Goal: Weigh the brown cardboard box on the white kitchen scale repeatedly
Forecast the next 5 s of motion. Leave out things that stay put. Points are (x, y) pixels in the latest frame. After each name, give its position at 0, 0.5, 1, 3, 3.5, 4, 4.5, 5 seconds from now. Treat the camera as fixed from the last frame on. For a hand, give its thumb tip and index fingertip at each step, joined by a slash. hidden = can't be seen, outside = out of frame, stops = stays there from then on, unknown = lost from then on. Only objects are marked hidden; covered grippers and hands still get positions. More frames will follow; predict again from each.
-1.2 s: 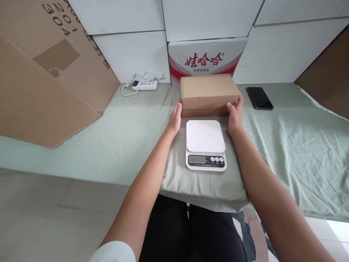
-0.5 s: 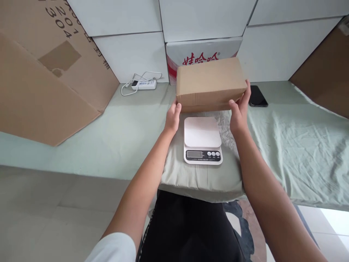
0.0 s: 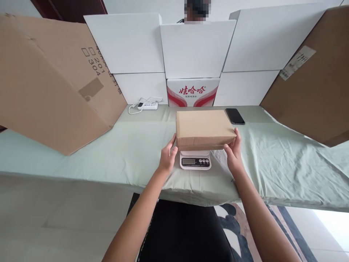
small brown cardboard box: (205, 130) (203, 130) (198, 109) (196, 114) stops
left hand: (177, 145)/(178, 134) (176, 144)/(175, 134) (172, 117)/(178, 116) (177, 120)/(178, 119) (176, 120)/(177, 120) stops
right hand: (223, 144)/(235, 128) (225, 145)/(229, 131) (212, 120)/(221, 104) (204, 126)/(215, 113) (206, 125)/(217, 112) (206, 126)/(217, 115) (206, 126)/(217, 115) (207, 126)/(214, 116)

